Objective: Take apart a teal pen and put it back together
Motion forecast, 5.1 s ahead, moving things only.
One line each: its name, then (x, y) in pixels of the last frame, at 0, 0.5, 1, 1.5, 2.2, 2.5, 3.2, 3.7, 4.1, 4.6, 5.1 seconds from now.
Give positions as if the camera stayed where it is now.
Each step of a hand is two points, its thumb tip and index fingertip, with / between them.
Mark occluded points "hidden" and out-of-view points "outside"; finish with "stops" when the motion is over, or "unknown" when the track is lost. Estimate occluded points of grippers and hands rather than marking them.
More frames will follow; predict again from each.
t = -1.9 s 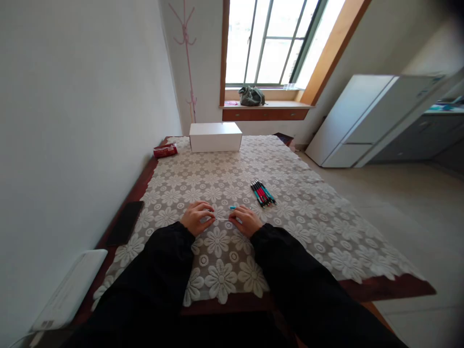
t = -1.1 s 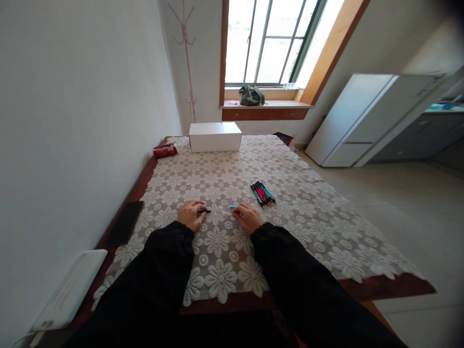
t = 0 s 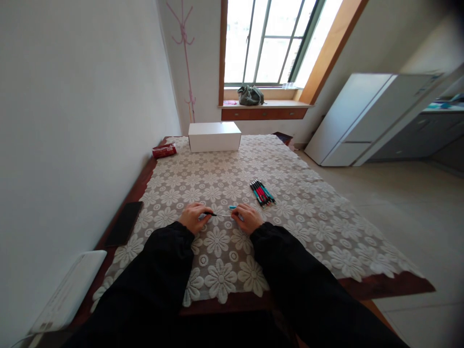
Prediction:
black pen grip section: (211, 215) (211, 213) (211, 214) (215, 216) (218, 222) (217, 222) (219, 222) (218, 221) (214, 214) stops
left hand: (210, 217)/(213, 214) (210, 216)/(212, 213) (211, 216)/(213, 214) (213, 218)/(214, 215) (217, 223)/(214, 220) (213, 227)/(215, 222) (216, 224)/(219, 222) (217, 225)/(220, 220) (213, 219)/(216, 216) stops
right hand: (233, 216)/(232, 218) (233, 215)/(233, 217) (233, 215)/(233, 217) (231, 216)/(230, 219) (228, 220)/(228, 222) (228, 221)/(227, 220) (227, 223)/(223, 220) (227, 222)/(223, 218) (239, 207)/(235, 207) (239, 212)/(237, 211) (238, 212)/(236, 213)

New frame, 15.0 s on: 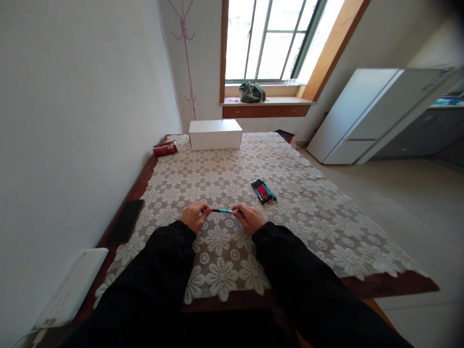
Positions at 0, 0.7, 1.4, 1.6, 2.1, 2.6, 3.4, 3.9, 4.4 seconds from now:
right hand: (233, 214)/(232, 212) (234, 213)/(233, 212) (235, 211)/(234, 209) (236, 209)/(236, 208) (236, 211)/(237, 211) (241, 206)/(235, 206) (244, 206)/(236, 204) (241, 205)/(242, 205) (240, 205)/(241, 205)

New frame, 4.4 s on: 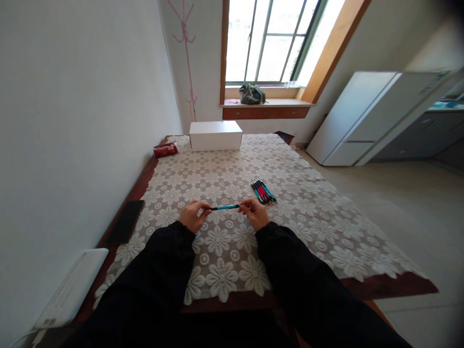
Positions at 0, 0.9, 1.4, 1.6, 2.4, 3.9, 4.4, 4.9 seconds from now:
teal pen (barrel): (226, 207) (225, 208) (224, 211) (224, 210) (254, 197) hidden hidden hidden
bunch of teal, red and black pens: (263, 192) (263, 192) (263, 192) (263, 192) (263, 192) (260, 192) (253, 187) (245, 184)
right hand: (240, 206)/(241, 206) (239, 209)/(240, 211) (236, 215)/(235, 213) (237, 214)/(236, 213) (253, 207)/(260, 209) (258, 202)/(269, 189) (255, 193)/(259, 187) (247, 187)/(248, 187)

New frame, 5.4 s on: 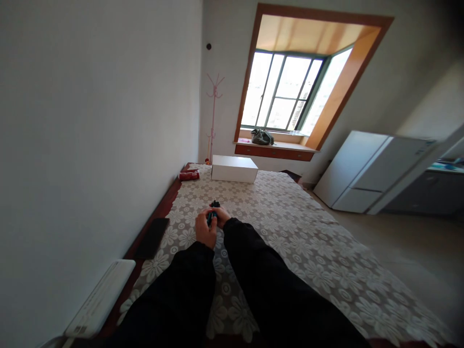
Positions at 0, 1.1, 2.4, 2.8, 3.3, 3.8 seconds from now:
teal pen (barrel): hidden hidden (243, 243) (242, 243) (239, 234) (240, 231)
bunch of teal, red and black pens: (212, 214) (204, 220) stops
left hand: (214, 219)/(212, 212) (198, 213)/(202, 209) (206, 226)/(208, 220) (206, 231)/(207, 220) (205, 226)/(204, 219) (210, 229)/(209, 216)

